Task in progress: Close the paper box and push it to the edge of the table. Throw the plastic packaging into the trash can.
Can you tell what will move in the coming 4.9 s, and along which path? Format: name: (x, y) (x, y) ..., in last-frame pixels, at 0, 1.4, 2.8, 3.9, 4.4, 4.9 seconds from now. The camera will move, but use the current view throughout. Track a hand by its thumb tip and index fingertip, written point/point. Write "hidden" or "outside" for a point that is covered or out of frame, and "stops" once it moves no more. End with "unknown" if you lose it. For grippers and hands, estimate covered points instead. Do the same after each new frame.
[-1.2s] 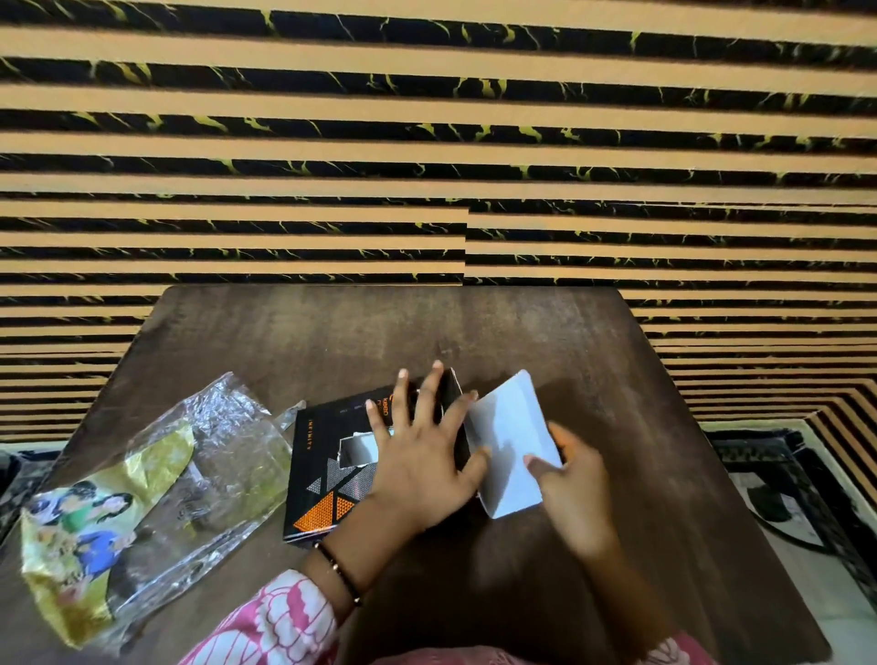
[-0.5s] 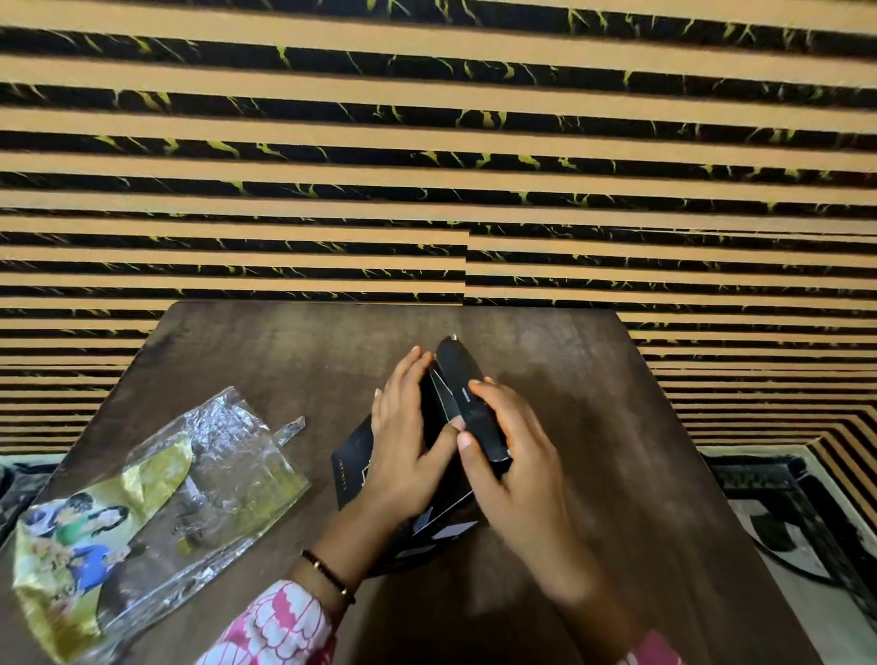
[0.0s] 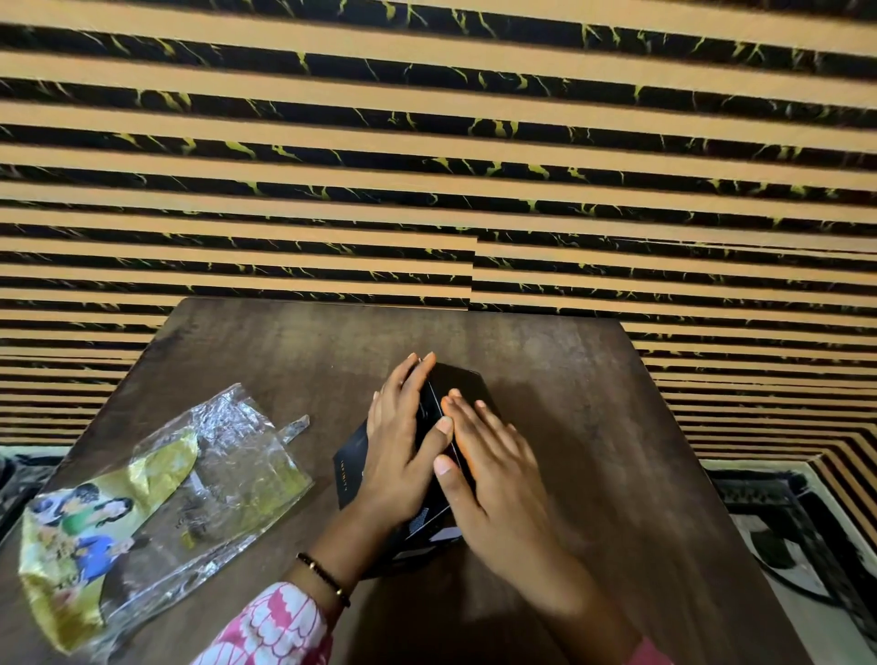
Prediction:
black and orange paper box: (423, 466) (429, 394) (432, 318) stops
clear plastic packaging with yellow print: (162, 516) (162, 516) (162, 516) (400, 468) (447, 492) (485, 521)
left hand: (444, 412)/(434, 353) (370, 373)/(367, 359) (314, 393)/(302, 379) (386, 519)/(396, 481) (446, 538)/(453, 445) (476, 543)/(482, 487)
right hand: (444, 454)/(444, 392) (490, 396)/(483, 384) (416, 422)/(429, 399) (432, 484)/(431, 472) (441, 517)/(438, 484) (494, 536)/(496, 491)

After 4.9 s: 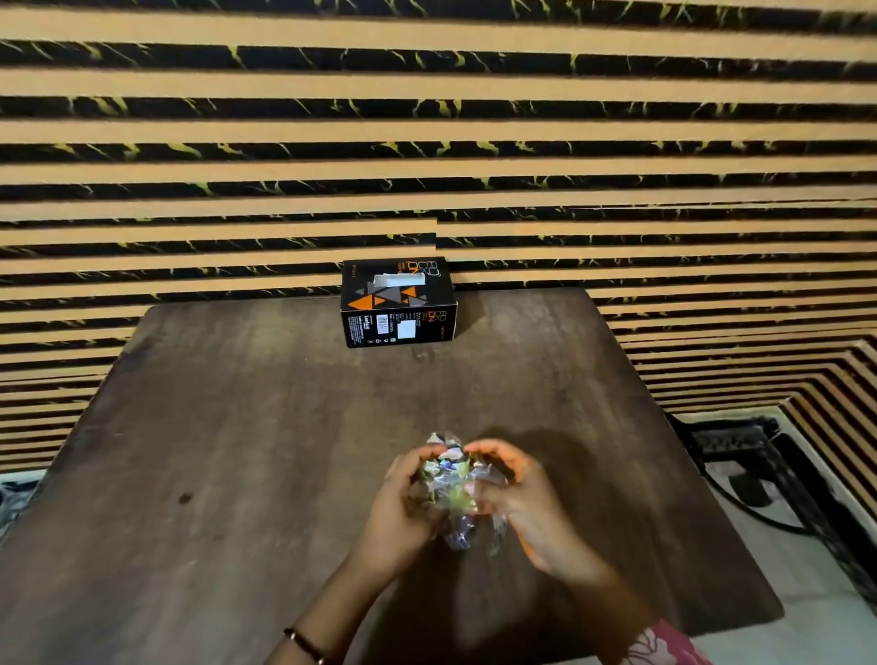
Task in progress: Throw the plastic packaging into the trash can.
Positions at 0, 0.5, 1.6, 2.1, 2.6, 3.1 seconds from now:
clear plastic packaging with yellow print: (456, 487) (845, 654) outside outside (729, 400) (671, 418)
left hand: (447, 506)/(449, 455) (701, 605)/(715, 558) outside (793, 418)/(796, 412) (705, 472)/(683, 452) (663, 467)/(643, 447)
right hand: (460, 497)/(460, 456) (742, 606)/(747, 572) outside (856, 406)/(853, 390) (728, 425)/(711, 415) (671, 442)/(657, 432)

